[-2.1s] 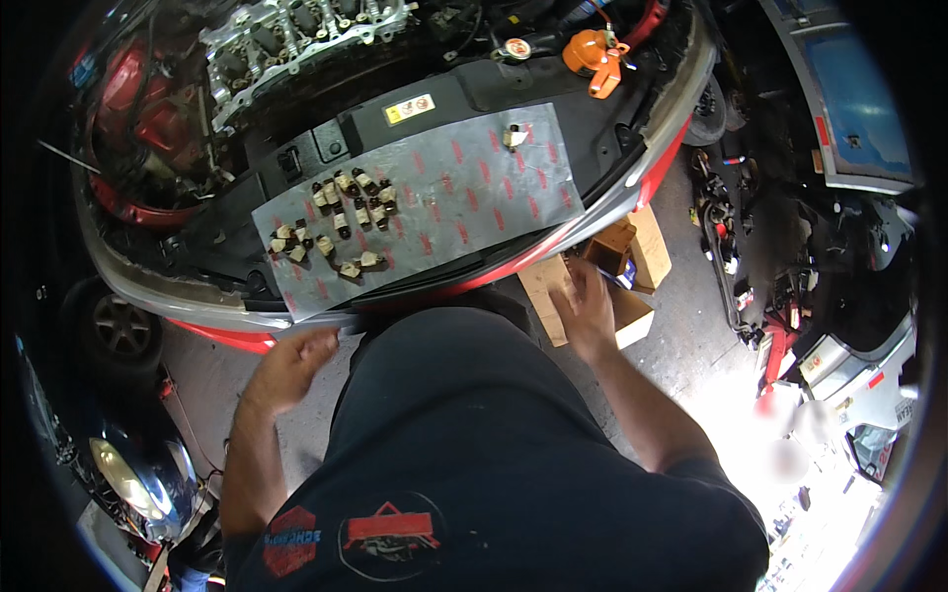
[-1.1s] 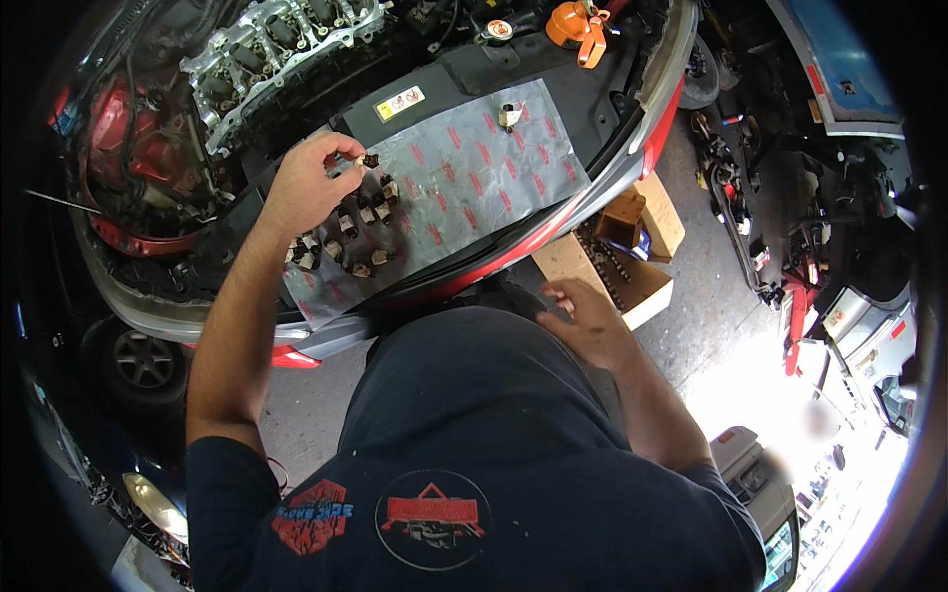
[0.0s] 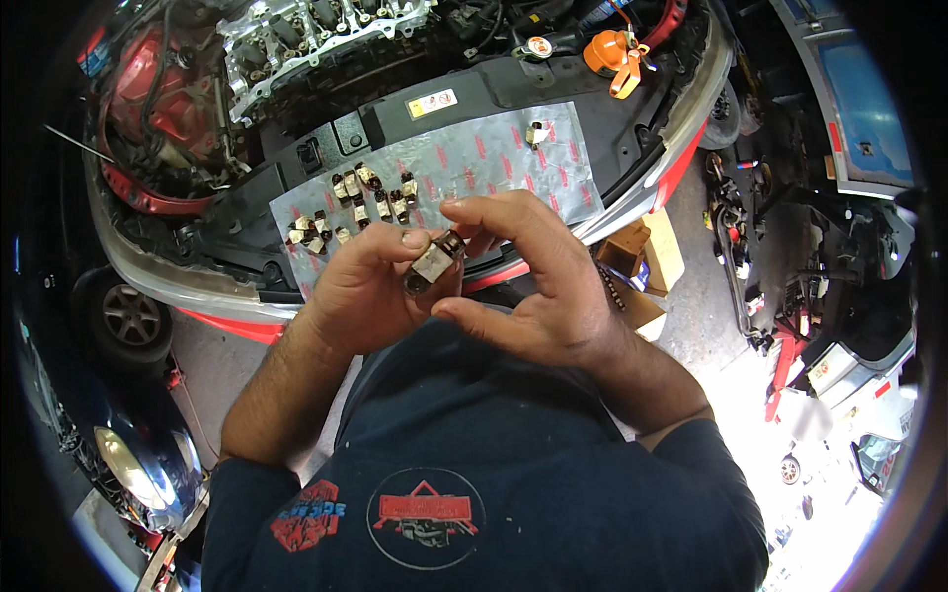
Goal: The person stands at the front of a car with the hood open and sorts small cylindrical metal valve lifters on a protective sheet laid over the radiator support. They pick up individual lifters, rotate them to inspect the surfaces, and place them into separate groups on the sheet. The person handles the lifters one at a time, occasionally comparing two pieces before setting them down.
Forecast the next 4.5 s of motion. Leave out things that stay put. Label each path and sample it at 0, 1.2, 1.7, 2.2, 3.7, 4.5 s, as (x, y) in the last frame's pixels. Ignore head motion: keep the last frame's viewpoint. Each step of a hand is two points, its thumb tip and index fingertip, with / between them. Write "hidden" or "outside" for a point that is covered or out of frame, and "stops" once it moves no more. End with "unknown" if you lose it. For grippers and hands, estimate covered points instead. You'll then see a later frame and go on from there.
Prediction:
valve lifter with grey tape label: (434, 262) (546, 187) stops
valve lifter with pale tape label: (409, 186) (409, 186) (409, 186) (409, 186) (444, 285) (471, 284)
left hand: (396, 231)/(457, 237) (446, 248)/(456, 264) (427, 249)/(437, 257) (393, 219)/(378, 204) (437, 261)/(482, 283) (472, 255)/(476, 290)
right hand: (449, 309)/(447, 202) (541, 200)/(552, 192) (539, 207)/(556, 196) (540, 208)/(568, 190) (470, 324)/(471, 246) (475, 314)/(493, 280)

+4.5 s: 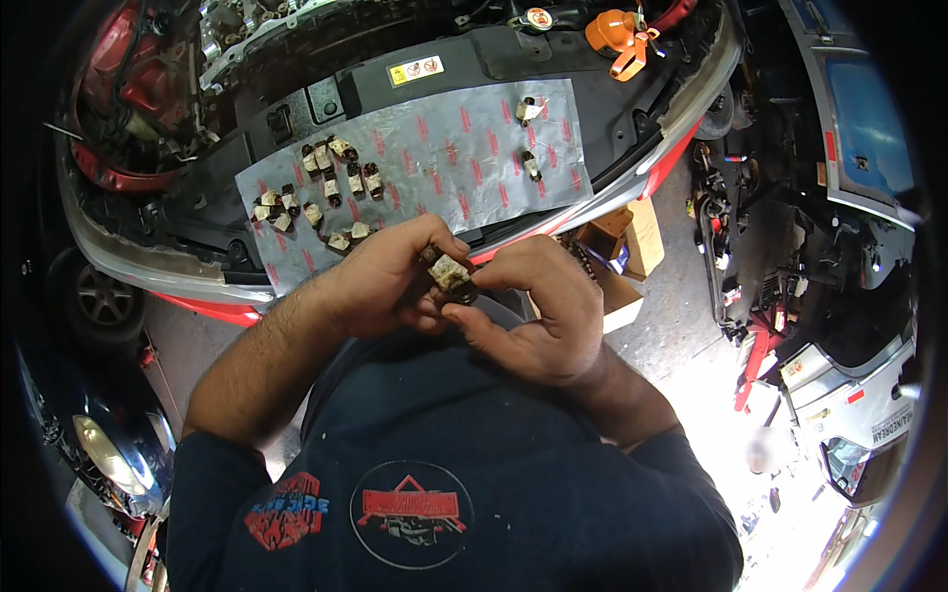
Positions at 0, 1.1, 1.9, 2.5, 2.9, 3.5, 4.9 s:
valve lifter with pale tape label: (449, 274) (459, 262) (484, 244) (561, 105) stops
left hand: (452, 241)/(455, 281) (468, 236)/(457, 270) (476, 204)/(474, 270) (410, 200)/(423, 251) (406, 200)/(413, 246) (402, 204)/(408, 245) (465, 129)/(484, 98)
right hand: (453, 310)/(475, 275) (451, 297)/(478, 268) (483, 270)/(516, 249) (552, 116)/(570, 120) (543, 124)/(566, 122) (544, 124)/(563, 122) (530, 363)/(520, 374)

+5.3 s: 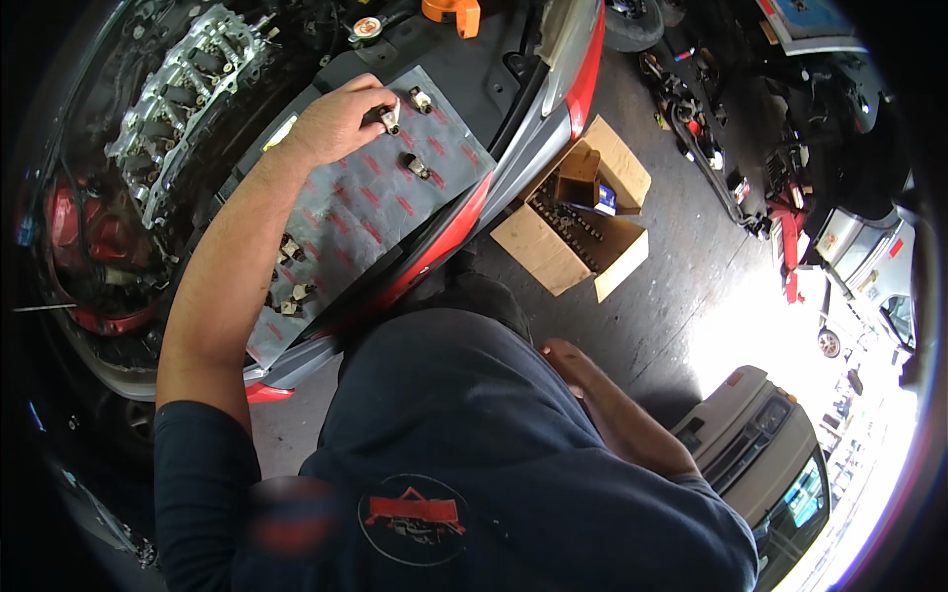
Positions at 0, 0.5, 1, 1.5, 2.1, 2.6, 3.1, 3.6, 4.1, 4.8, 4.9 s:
valve lifter with grey tape label: (290, 247) (290, 247) (290, 247) (290, 247) (290, 247) (290, 247) (279, 275) (256, 349) (239, 344) (347, 295) (388, 269)
left hand: (376, 127)/(390, 101) (375, 130)/(387, 108) (376, 129)/(394, 103) (348, 138)/(352, 96) (366, 446)/(373, 456) (339, 432)/(340, 431) (275, 338)/(240, 290) (288, 381)/(225, 319) (263, 370)/(222, 343) (333, 306)/(323, 284) (368, 280)/(369, 260)
right hand: (529, 348)/(535, 360) (535, 338)/(532, 346) (528, 335)/(529, 345) (520, 332)/(523, 333) (424, 218)/(418, 173) (309, 253)/(325, 231) (296, 262)/(296, 285) (280, 338)/(263, 341) (271, 350)/(249, 321) (382, 302)/(369, 260) (419, 281)/(411, 247)

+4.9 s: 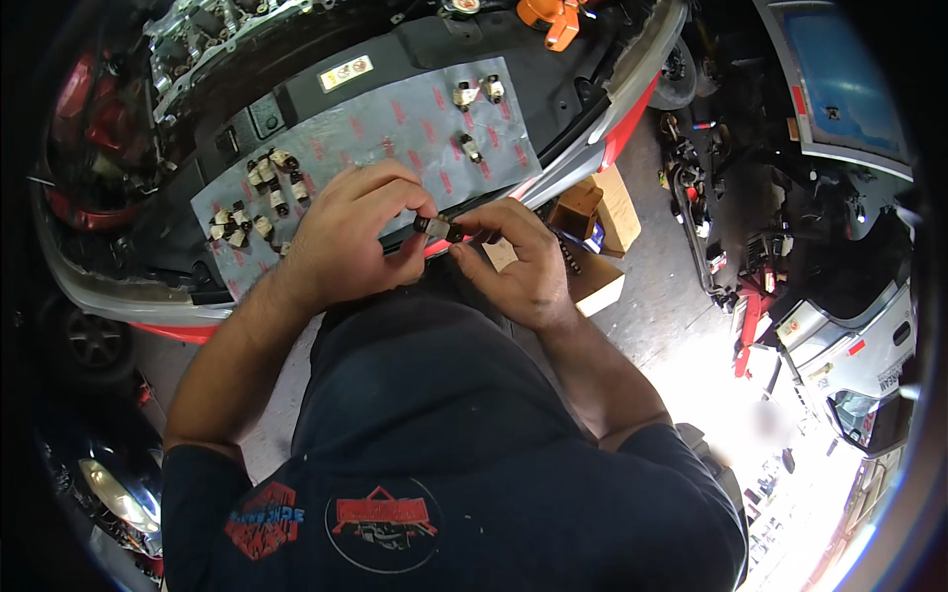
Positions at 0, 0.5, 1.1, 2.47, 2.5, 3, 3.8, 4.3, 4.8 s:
valve lifter with grey tape label: (438, 228) (514, 189) (507, 169) (470, 140) stops
valve lifter with pale tape label: (312, 230) (312, 230) (312, 230) (312, 230) (312, 230) (314, 230) (317, 229) (310, 248) (284, 281)
left hand: (406, 234)/(422, 212) (476, 198)/(498, 174) (477, 181)/(491, 149) (463, 171)/(464, 117) (463, 171)/(464, 117) (370, 247)/(348, 211) (284, 321)/(289, 317) (290, 271)/(284, 234) (281, 293)/(272, 268)
right hand: (456, 251)/(460, 214) (517, 210)/(523, 181) (513, 186)/(517, 164) (499, 170)/(513, 146) (501, 170)/(515, 147) (494, 188)/(506, 170) (332, 240)/(333, 218) (323, 257)/(336, 254) (309, 278)/(314, 271)

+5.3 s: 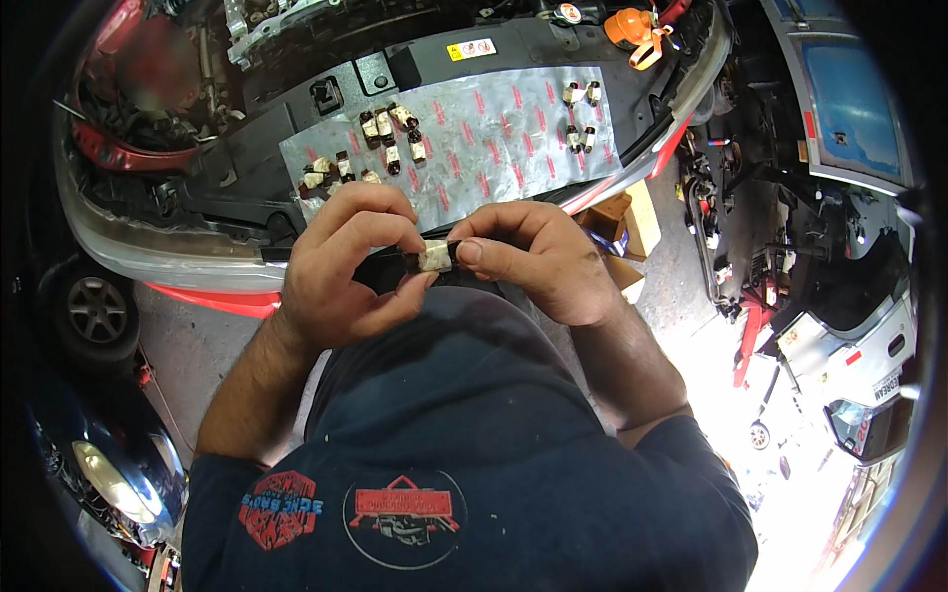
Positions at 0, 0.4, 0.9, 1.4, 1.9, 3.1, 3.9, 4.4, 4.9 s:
valve lifter with pale tape label: (436, 256) (468, 206) (544, 103) (553, 97) stops
valve lifter with pale tape label: (416, 148) (416, 148) hidden hidden hidden (424, 145) (441, 218) (448, 226) (507, 184)
left hand: (416, 266)/(411, 240) (451, 222)/(457, 190) (522, 108)/(538, 94) (528, 95)/(542, 81) (528, 99)/(553, 79) (378, 205)/(369, 171) (430, 257)/(430, 174) (437, 261)/(434, 181) (473, 215)/(465, 173)
right hand: (461, 252)/(445, 245) (484, 218)/(479, 223) (577, 214)/(576, 203) (571, 246)/(572, 229) (573, 250)/(577, 228) (420, 153)/(440, 159) (469, 203)/(425, 220) (471, 210)/(421, 217) (511, 209)/(486, 172)

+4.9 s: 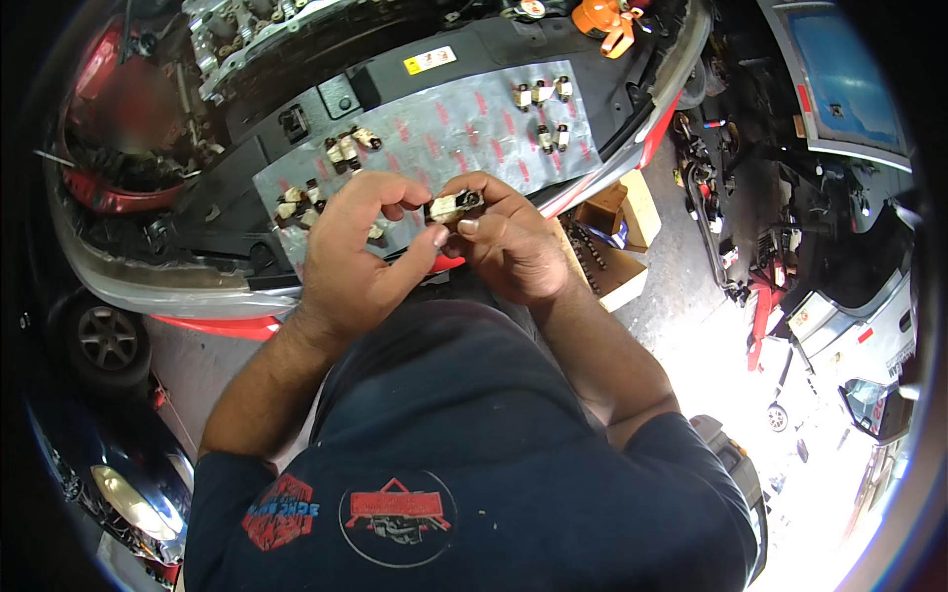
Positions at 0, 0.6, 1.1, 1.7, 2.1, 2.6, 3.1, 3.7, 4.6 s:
valve lifter with pale tape label: (542, 92) (542, 92) (542, 92) (542, 92) (519, 92) (521, 93) (525, 93) (531, 92) (541, 91)
valve lifter with pale tape label: (450, 206) (555, 198) (592, 205) (559, 119) (539, 100) (540, 93) (541, 93) (541, 91) (553, 89)
left hand: (430, 236)/(416, 195) (538, 211)/(538, 187) (569, 212)/(582, 189) (535, 99)/(537, 78) (517, 90)/(499, 85) (518, 91)/(499, 84) (518, 89)/(500, 82) (528, 82)/(515, 73) (383, 425)/(379, 415)
right hand: (469, 225)/(443, 189) (562, 220)/(551, 208) (595, 207)/(576, 213) (566, 132)/(560, 137) (549, 117)/(542, 119) (540, 109)/(543, 118) (542, 113)/(542, 115) (540, 113)/(541, 108) (556, 330)/(570, 337)

